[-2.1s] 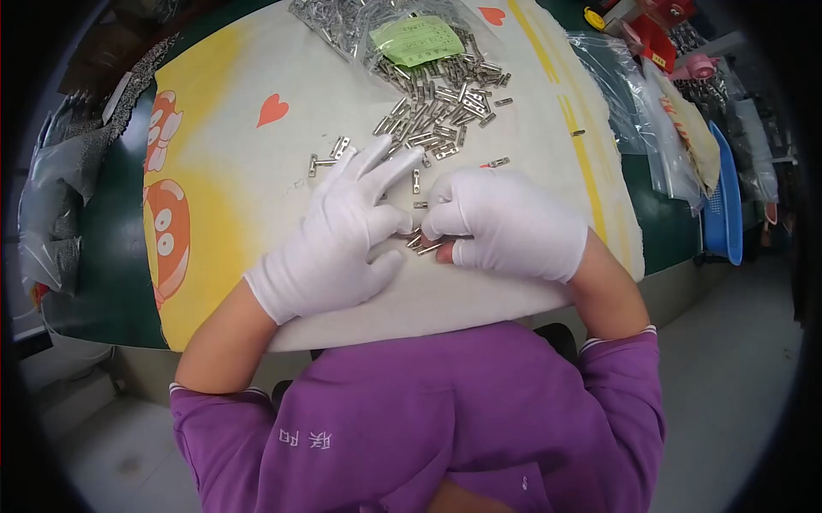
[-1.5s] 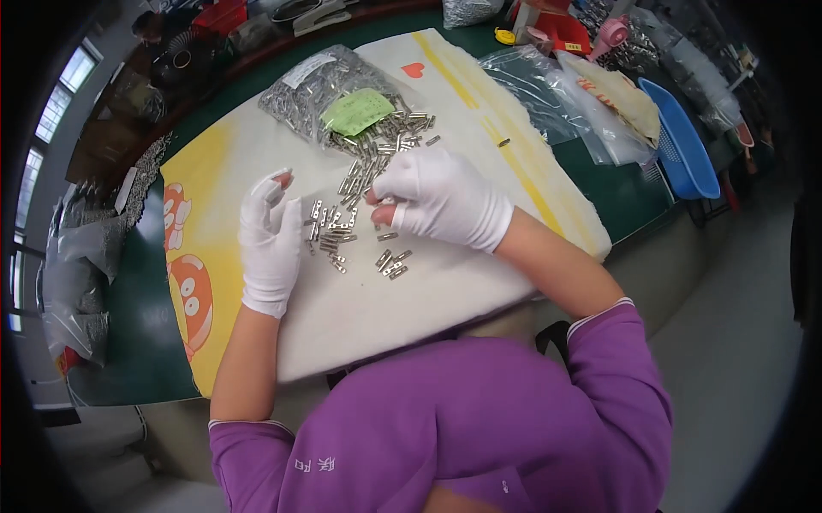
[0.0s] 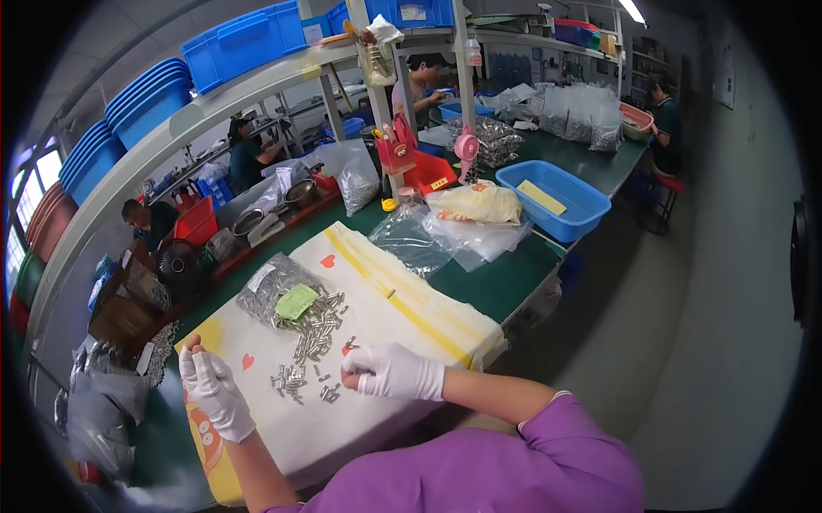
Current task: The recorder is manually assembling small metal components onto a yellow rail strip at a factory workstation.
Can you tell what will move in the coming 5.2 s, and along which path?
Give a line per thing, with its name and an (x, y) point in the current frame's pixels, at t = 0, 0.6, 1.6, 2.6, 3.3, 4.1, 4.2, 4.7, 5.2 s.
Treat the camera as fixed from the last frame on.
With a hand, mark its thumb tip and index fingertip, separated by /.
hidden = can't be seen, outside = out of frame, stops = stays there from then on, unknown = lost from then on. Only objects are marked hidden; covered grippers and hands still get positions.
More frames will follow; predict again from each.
blue plastic basket: (554, 200) (554, 200) (554, 200) (476, 201) (204, 377) (195, 373) (196, 392) (179, 394) (176, 396)
yellow paper slip: (541, 196) (541, 196) (541, 196) (455, 205) (195, 378) (178, 370) (162, 359) (241, 334) (229, 337)
left hand: (204, 347)/(201, 334) (234, 372)/(237, 360) (323, 392)/(315, 376) (409, 400)/(410, 385) (208, 465)/(201, 459) (179, 421)/(164, 405) (171, 431)/(161, 417) (165, 428)/(144, 415) (269, 476)/(255, 462)
right hand: (345, 387)/(346, 383) (537, 288)/(530, 294) (590, 279)/(582, 280) (543, 238)/(543, 223) (282, 496)/(244, 494) (185, 372)/(186, 364) (169, 362)/(171, 355) (245, 336)/(248, 316) (296, 283)/(285, 266)

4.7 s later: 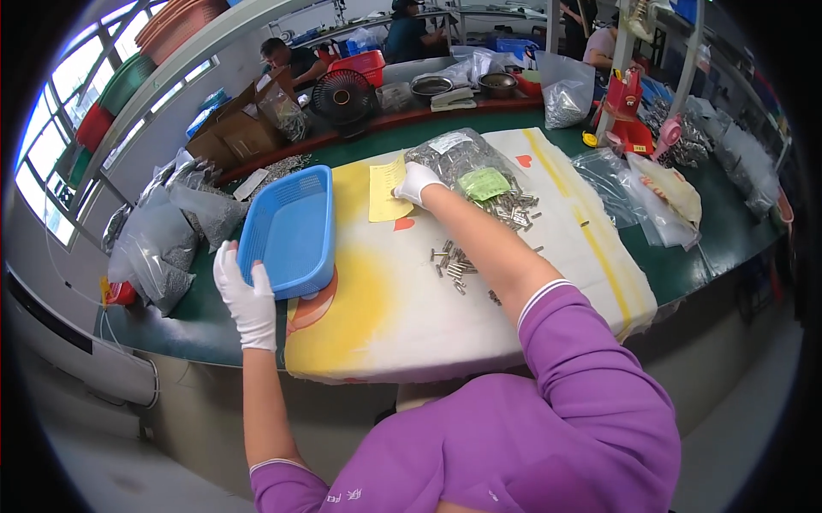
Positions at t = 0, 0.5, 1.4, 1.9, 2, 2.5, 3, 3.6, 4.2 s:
yellow paper slip: (389, 190) (388, 188) (378, 170) (364, 192) (371, 190) stops
left hand: (254, 265)/(231, 245) (365, 357)/(359, 337) (365, 184)/(367, 185) (350, 199)/(336, 188) (365, 210)/(350, 182) (399, 344)/(392, 326) (394, 341)/(391, 321) (398, 347)/(392, 329) (407, 456)/(391, 448)
right hand: (391, 193)/(400, 175) (498, 164)/(490, 141) (566, 203)/(558, 195) (557, 207)/(551, 201) (556, 206)/(549, 201) (546, 210)/(538, 205) (544, 207)/(538, 202) outside outside

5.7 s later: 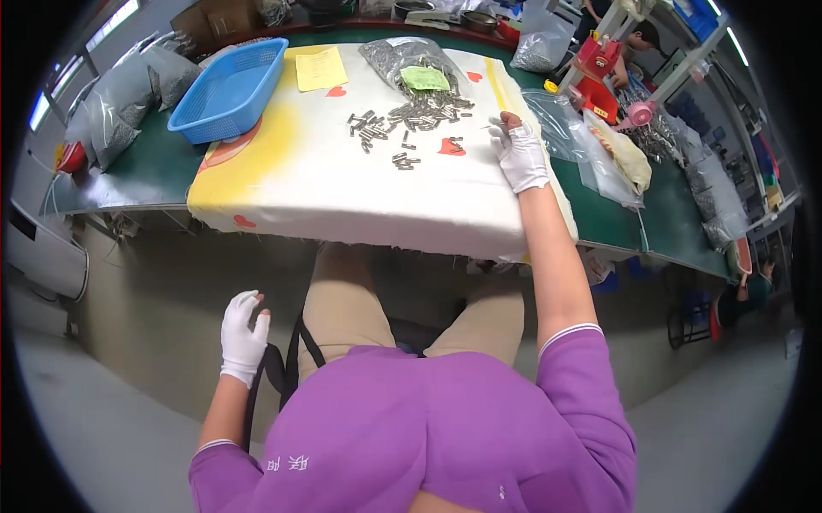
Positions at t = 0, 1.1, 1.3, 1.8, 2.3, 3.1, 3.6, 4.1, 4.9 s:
thin metal needle tool: hidden (492, 146) (468, 155) (382, 166) (366, 175) (419, 170) hidden hidden (525, 167)
single silver metal clip: hidden hidden hidden (353, 184) (356, 200) (357, 205) (295, 208) (294, 197) hidden
left hand: (262, 314)/(257, 299) (391, 172)/(409, 166) (390, 175)/(406, 167) (342, 199)/(340, 174) (347, 196)/(345, 174) (345, 184)/(347, 168) (154, 234)/(157, 214) (303, 185)/(306, 166) (383, 178)/(389, 169)
right hand: (510, 114)/(499, 113) (491, 143)/(483, 144) (465, 153)/(457, 153) (384, 170)/(378, 161) (369, 181)/(365, 168) (417, 176)/(406, 166) (546, 168)/(542, 160) (499, 167)/(495, 147) (420, 190)/(416, 177)

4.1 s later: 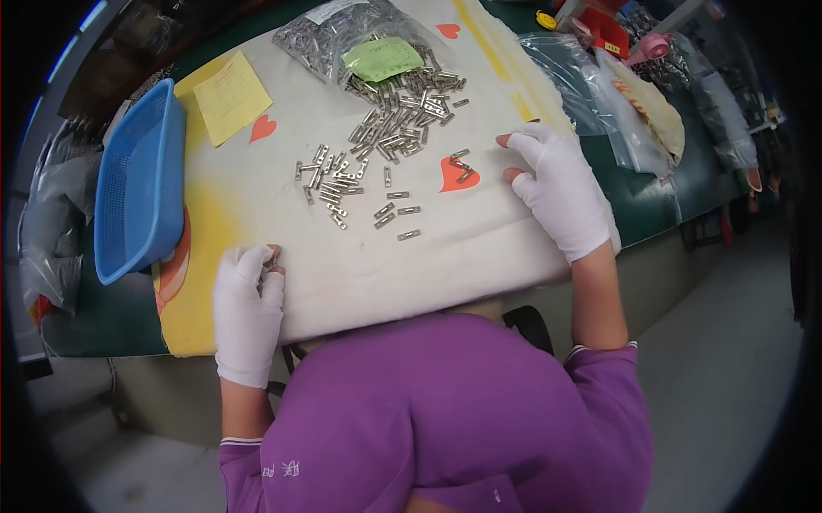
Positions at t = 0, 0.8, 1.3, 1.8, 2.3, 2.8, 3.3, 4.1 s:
small bunch of silver metal clips: (394, 214) (403, 233) (381, 247) (384, 258) (373, 273) (365, 277) (358, 275) (373, 291)
left hand: (277, 277)/(269, 253) (373, 238)/(376, 222) (344, 274)/(338, 251) (338, 271)/(333, 248) (334, 274)/(323, 264) (326, 266)/(321, 245) (346, 302)/(325, 271) (350, 321)/(334, 289)
right hand: (520, 171)/(510, 143) (425, 239)/(416, 225) (418, 238)/(405, 206) (405, 267)/(376, 230) (397, 273)/(367, 265) (408, 238)/(392, 234) (357, 271)/(347, 218) (427, 300)/(429, 290)

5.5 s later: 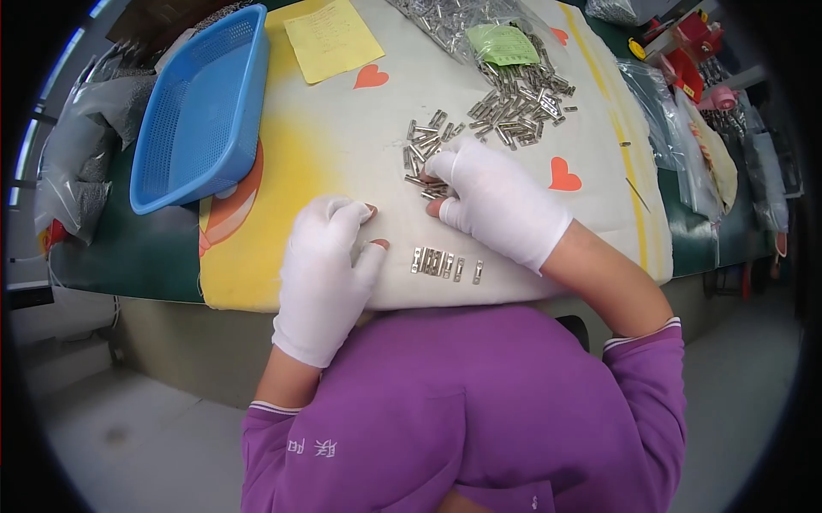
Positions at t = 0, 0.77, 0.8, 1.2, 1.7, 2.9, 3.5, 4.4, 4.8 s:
small bunch of silver metal clips: (443, 264) (443, 264) (443, 264) (443, 264) (423, 261) (418, 257) (414, 260) stops
left hand: (369, 244)/(360, 212) (361, 244)/(361, 219) (360, 249)/(359, 224) (364, 261)/(353, 239) (375, 281)/(363, 260) (376, 284)/(369, 253) (375, 289)/(383, 257) (408, 307)/(416, 270) (385, 301)/(393, 268)
right hand: (437, 205)/(431, 173) (413, 214)/(382, 197) (414, 208)/(380, 190) (395, 163)/(352, 191) (473, 272)/(449, 244) (453, 340)/(432, 265) (464, 331)/(443, 269) (465, 330)/(452, 275) (466, 316)/(451, 272)

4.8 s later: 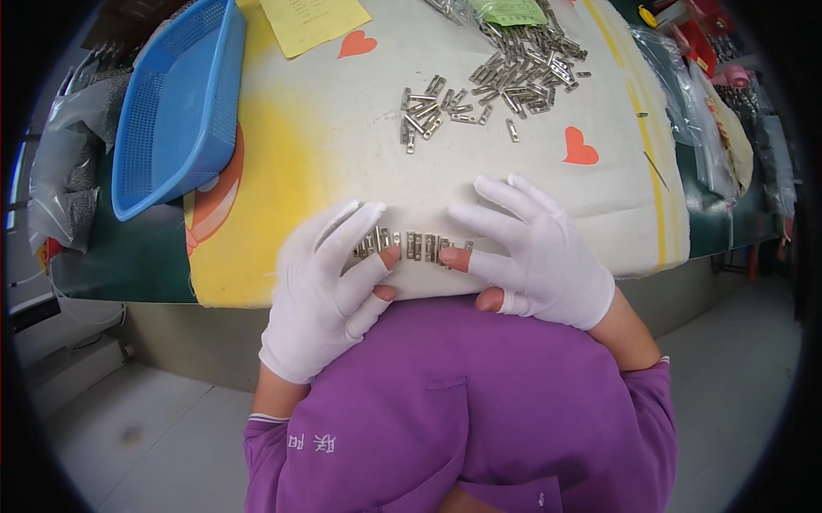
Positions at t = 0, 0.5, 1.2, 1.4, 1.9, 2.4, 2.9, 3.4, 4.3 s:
small bunch of silver metal clips: (414, 245) (414, 245) (426, 246) (427, 245) (425, 243) (440, 246) (437, 247) (474, 251) hidden
left hand: (387, 290)/(393, 254) (374, 282)/(377, 244) (368, 280)/(357, 223) (366, 284)/(358, 237) (385, 288)/(390, 238) (403, 270)/(403, 218) (389, 263)/(389, 221) (474, 275)/(437, 260) (517, 237)/(568, 249)
right hand: (475, 305)/(458, 256) (474, 327)/(458, 253) (505, 317)/(495, 255) (503, 298)/(488, 258) (485, 293)/(459, 248) (501, 276)/(504, 224) (469, 272)/(468, 239) (748, 333)/(732, 315) (527, 171)/(522, 169)

